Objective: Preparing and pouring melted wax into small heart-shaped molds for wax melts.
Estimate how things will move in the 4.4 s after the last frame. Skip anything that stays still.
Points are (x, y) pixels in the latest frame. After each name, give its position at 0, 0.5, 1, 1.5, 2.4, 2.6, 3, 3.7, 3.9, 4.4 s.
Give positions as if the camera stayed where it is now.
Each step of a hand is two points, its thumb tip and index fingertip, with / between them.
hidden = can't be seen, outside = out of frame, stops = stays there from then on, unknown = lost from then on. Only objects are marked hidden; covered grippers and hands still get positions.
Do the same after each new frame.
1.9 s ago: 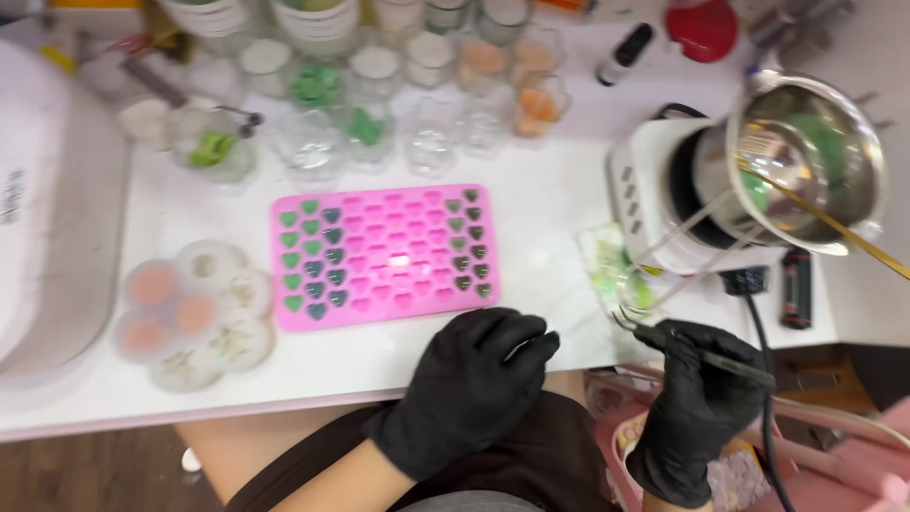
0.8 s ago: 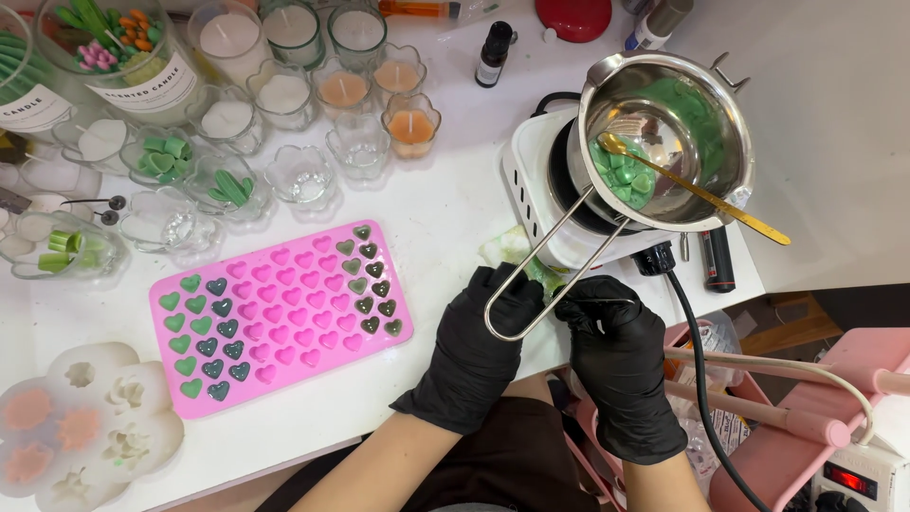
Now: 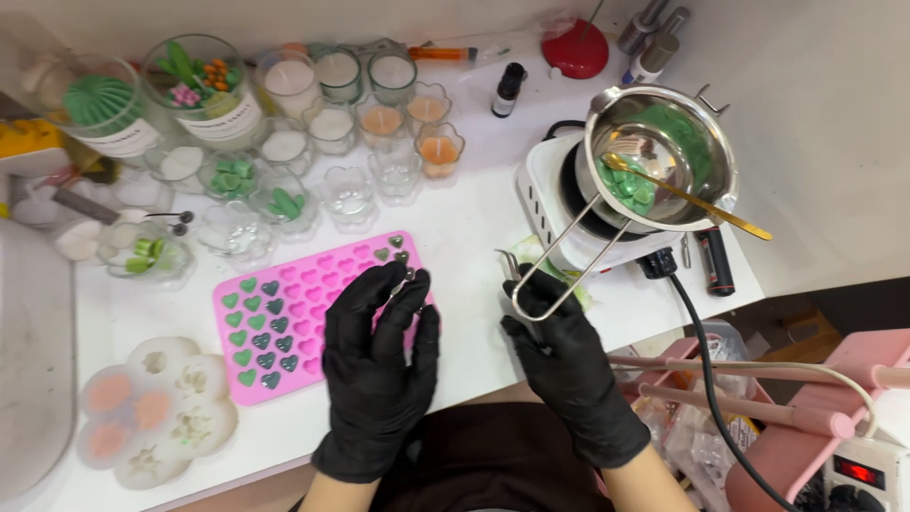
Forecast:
metal tweezers: (512, 269) (488, 281) stops
long gold spoon: (684, 195) (684, 195) (651, 179) (679, 165) (689, 187) (755, 191) (752, 194) (697, 195) (687, 193) (711, 209)
left hand: (427, 313)/(422, 272) (335, 298)/(333, 287) (600, 289)/(577, 232) (573, 274)/(563, 222) (588, 264)/(571, 200) (576, 271)/(561, 210) (570, 273)/(562, 206) (569, 275)/(549, 222) (568, 277)/(554, 216) (566, 273)/(560, 192)
right hand: (510, 327)/(509, 290) (637, 324)/(641, 321) (722, 208)/(750, 189) (721, 172)/(714, 144) (742, 181)/(723, 171) (806, 176)/(784, 169) (831, 179)/(802, 180) (738, 201)/(738, 186) (732, 207)/(728, 189) (788, 192)/(768, 189)

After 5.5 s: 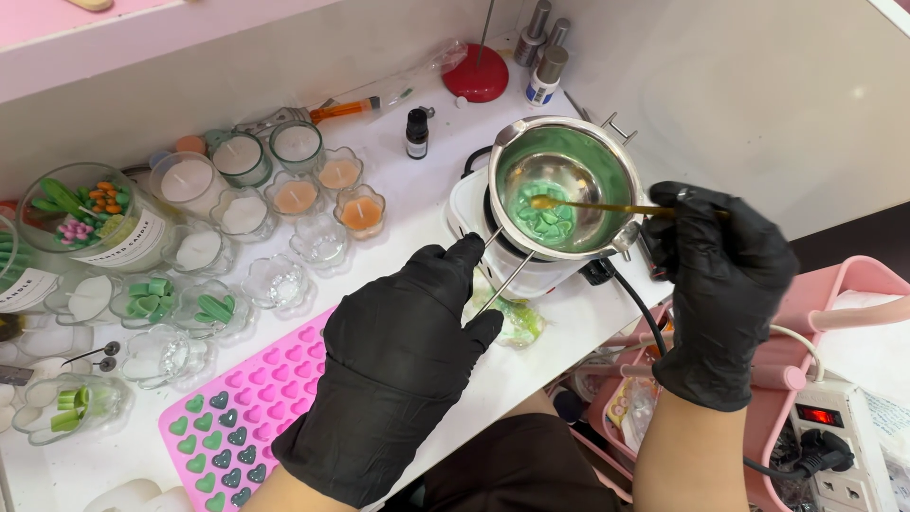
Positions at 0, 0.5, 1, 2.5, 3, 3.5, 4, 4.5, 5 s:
long gold spoon: (626, 209) (640, 222) (624, 213) (570, 178) stops
flower-shaped glass cup: (71, 407) (71, 407) (71, 407) (71, 407) (71, 407) (71, 407) (71, 407) (63, 388) (50, 370)
handful of lime green wax hearts: (71, 408) (71, 408) (71, 408) (71, 408) (71, 408) (71, 408) (71, 408) (63, 385) (51, 373)
left hand: (489, 324)/(477, 238) (486, 317)/(482, 239) (491, 323)/(487, 243) (283, 400)/(176, 333) outside outside outside (3, 408)/(11, 394) (99, 379)/outside
right hand: (688, 202)/(677, 192) (693, 208)/(693, 200) (686, 205)/(673, 192) (580, 266)/(619, 242) (411, 358)/(402, 337) (375, 327)/(363, 297) (341, 324)/(311, 298) (251, 284)/(227, 274) (245, 301)/(217, 293)

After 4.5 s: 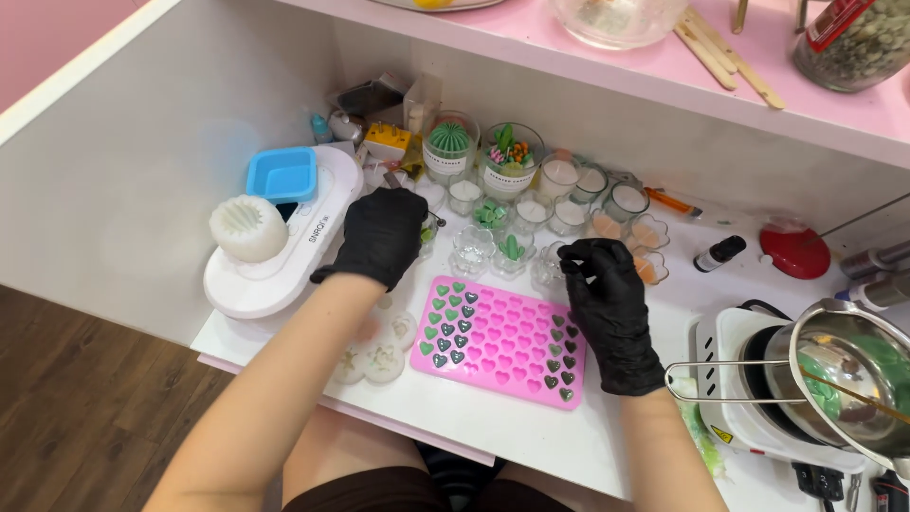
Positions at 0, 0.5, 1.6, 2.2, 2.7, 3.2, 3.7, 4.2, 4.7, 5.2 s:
flower-shaped glass cup: (424, 236) (432, 223) (576, 262) (570, 251) (519, 207) (441, 190) (432, 219) (440, 220) (451, 222) (451, 222)
handful of lime green wax hearts: (425, 235) (430, 225) hidden hidden (569, 294) (592, 294) (594, 283) (596, 283) (613, 299) (618, 295)
left hand: (407, 223)/(413, 220) (445, 246)/(422, 206) (572, 276)/(599, 231) (573, 290)/(605, 275) (535, 236)/(531, 174) (463, 181)/(436, 172) (444, 246)/(434, 204) (478, 215)/(471, 160) (597, 293)/(610, 275) (601, 292)/(611, 270)
right hand: (568, 266)/(568, 251) (562, 272)/(559, 256) (603, 261)/(564, 251) (557, 314)/(555, 294) (584, 262)/(566, 260) (597, 258)/(590, 274) (632, 246)/(579, 222) (627, 248)/(577, 225) (627, 269)/(601, 261) (631, 258)/(595, 242)

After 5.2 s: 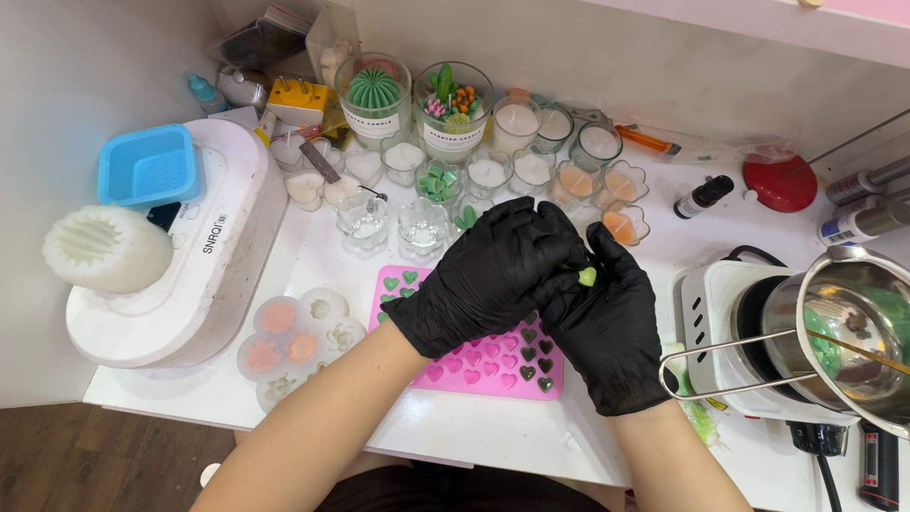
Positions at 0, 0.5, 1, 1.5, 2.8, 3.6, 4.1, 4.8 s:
lime green wax heart: hidden hidden (553, 228) (532, 207) hidden hidden hidden hidden
lime green wax heart: hidden hidden hidden hidden hidden hidden (563, 271) (541, 206)
left hand: (565, 284)/(575, 256) (570, 294)/(589, 270) (557, 247)/(566, 199) (548, 227)/(538, 180) (556, 248)/(559, 229) (558, 283)/(568, 253) (557, 294)/(563, 262) (535, 228)/(538, 215)
right hand: (598, 232)/(556, 216) (583, 250)/(558, 225) (602, 238)/(572, 228) (596, 238)/(563, 221) (601, 236)/(566, 221) (603, 234)/(551, 215) (599, 232)/(548, 210) (588, 240)/(562, 226)

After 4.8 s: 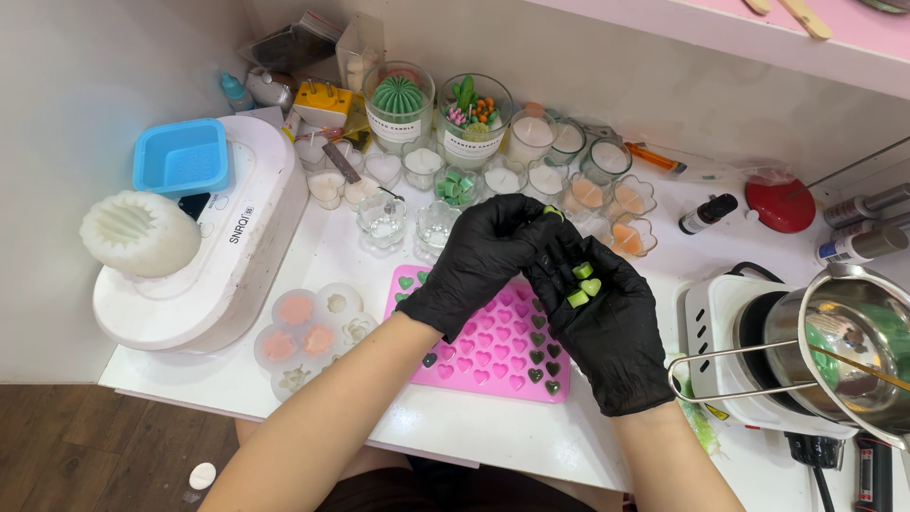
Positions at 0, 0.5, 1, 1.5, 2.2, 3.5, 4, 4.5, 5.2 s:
lime green wax heart: (552, 212) (543, 208) (544, 213) (545, 219) (512, 216) hidden hidden hidden hidden
lime green wax heart: (577, 299) (578, 300) (576, 299) (576, 296) (576, 295) hidden (543, 207) stops
left hand: (546, 233)/(548, 221) (536, 218)/(548, 199) (540, 217)/(550, 202) (548, 231)/(559, 208) (506, 200)/(526, 210) (581, 296)/(588, 251) (532, 202)/(544, 207) (520, 204)/(540, 206) (519, 207)/(541, 196)

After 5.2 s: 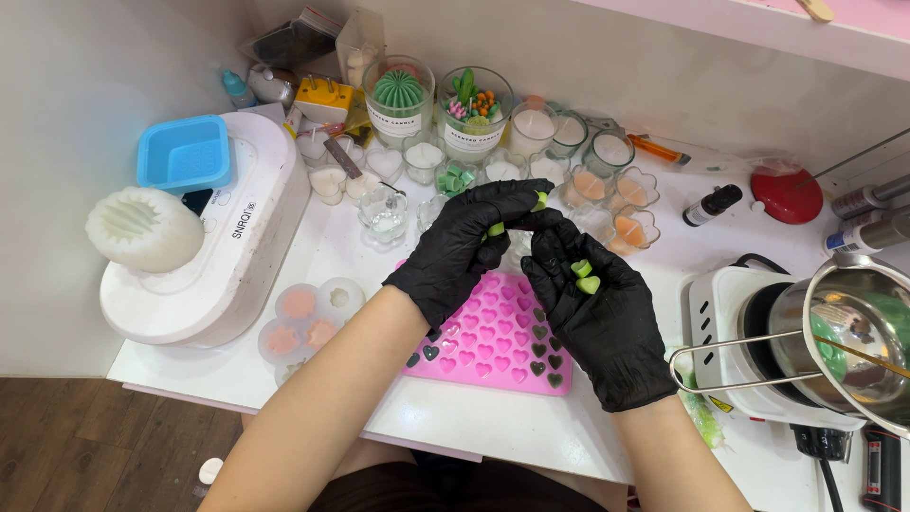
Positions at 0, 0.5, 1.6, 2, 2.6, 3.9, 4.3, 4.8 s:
lime green wax heart: (540, 201) (548, 210) (557, 208) (546, 209) (549, 204) hidden hidden hidden
left hand: (522, 202)/(543, 191) (540, 227)/(555, 195) (541, 215)/(554, 207) (537, 209)/(559, 202) (536, 204)/(556, 199) (580, 291)/(577, 262) (578, 301)/(589, 253) (574, 294)/(581, 265)

